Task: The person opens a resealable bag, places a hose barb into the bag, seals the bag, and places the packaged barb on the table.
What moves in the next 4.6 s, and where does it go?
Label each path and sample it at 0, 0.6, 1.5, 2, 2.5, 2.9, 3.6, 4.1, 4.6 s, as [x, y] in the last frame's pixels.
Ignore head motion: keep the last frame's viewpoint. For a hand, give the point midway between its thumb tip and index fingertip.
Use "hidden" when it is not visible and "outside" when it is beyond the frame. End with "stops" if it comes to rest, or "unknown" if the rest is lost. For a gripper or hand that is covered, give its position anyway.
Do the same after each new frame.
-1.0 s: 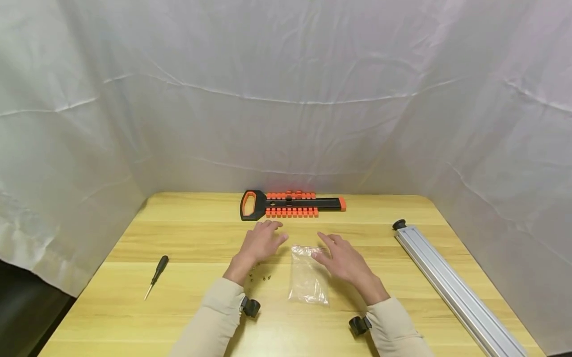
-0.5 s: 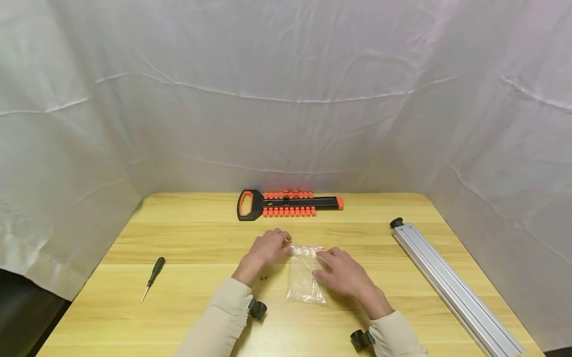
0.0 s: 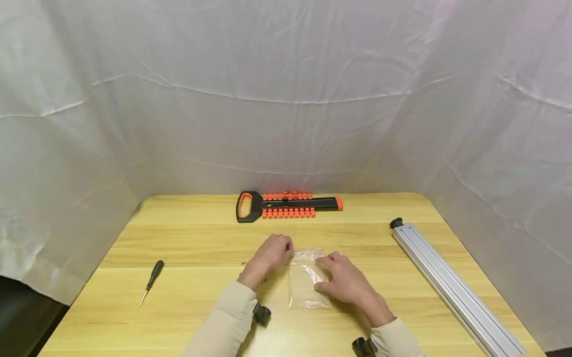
clear resealable plastic bag: [308, 279] [309, 271] [311, 266] [310, 269] [304, 269] [303, 267] [316, 270] stops
left hand: [294, 253] [287, 252] [287, 267] [283, 272] [289, 269] [298, 260] [310, 258] [313, 260] [309, 267]
right hand: [318, 272] [328, 273] [329, 255] [320, 250] [308, 260] [308, 262] [314, 257] [314, 258] [311, 262]

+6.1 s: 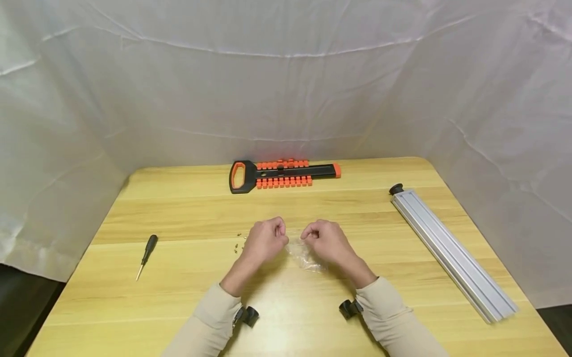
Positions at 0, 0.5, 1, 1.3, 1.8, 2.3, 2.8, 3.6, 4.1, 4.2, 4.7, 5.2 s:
clear resealable plastic bag: [302, 252] [298, 252] [295, 248] [293, 245] [294, 241] [296, 238] stops
small brass hose barb: [240, 235] [240, 235] [240, 235] [240, 235] [240, 235] [240, 235] [238, 235] [240, 235] [269, 227] [273, 227] [284, 230] [292, 233]
left hand: [284, 238] [283, 245] [283, 243] [284, 238] [259, 227] [239, 232] [240, 235] [243, 232] [271, 225] [275, 225] [286, 229] [294, 232]
right hand: [306, 239] [296, 246] [291, 243] [293, 240] [295, 237] stops

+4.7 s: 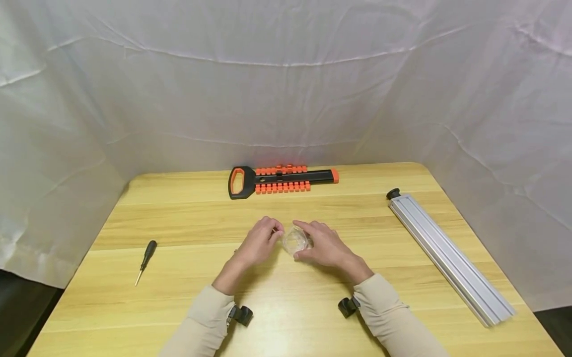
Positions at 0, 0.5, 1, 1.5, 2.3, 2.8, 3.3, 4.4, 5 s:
small brass hose barb: [244, 242] [244, 242] [244, 242] [244, 242] [244, 242] [245, 240] [244, 242] [275, 237] [289, 235]
left hand: [285, 233] [292, 236] [278, 233] [262, 236] [249, 240] [247, 242] [246, 243] [276, 235] [291, 236]

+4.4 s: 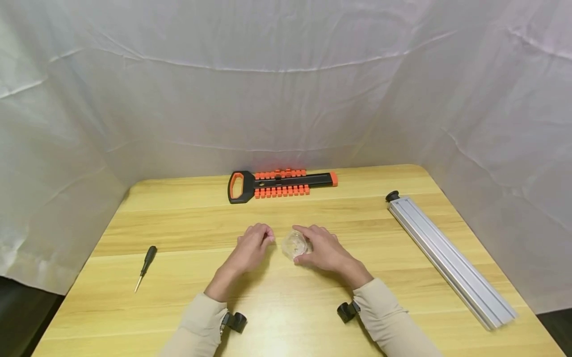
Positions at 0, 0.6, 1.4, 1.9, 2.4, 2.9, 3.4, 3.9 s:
small brass hose barb: [273, 241] [288, 238] hidden hidden hidden hidden hidden hidden
left hand: [275, 239] [290, 239] [282, 236] [262, 236] [250, 243] [253, 248] [253, 247] [261, 241]

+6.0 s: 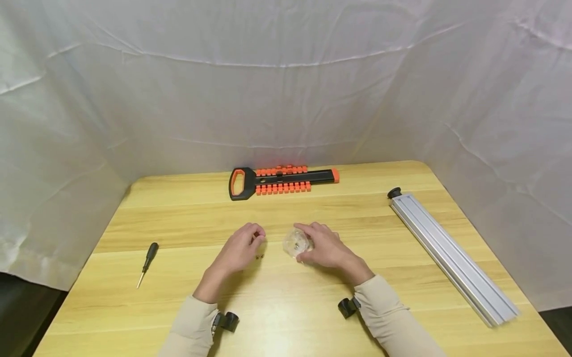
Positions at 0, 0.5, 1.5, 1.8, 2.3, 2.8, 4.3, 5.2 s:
small brass hose barb: hidden hidden [236, 250] [234, 250] [238, 248] [257, 239] [287, 241] hidden
left hand: [266, 236] [246, 236] [238, 251] [236, 251] [239, 247] [259, 238] [289, 239] [259, 238]

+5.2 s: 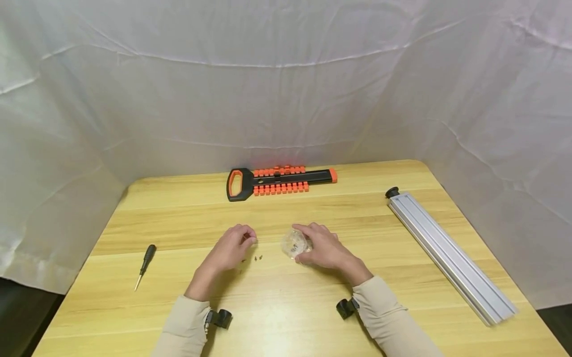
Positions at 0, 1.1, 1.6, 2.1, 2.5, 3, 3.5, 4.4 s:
small brass hose barb: hidden [244, 250] [243, 251] [243, 250] [253, 243] [273, 238] [285, 238] hidden
left hand: [257, 239] [246, 251] [245, 251] [246, 250] [256, 242] [275, 236] [288, 238] [275, 235]

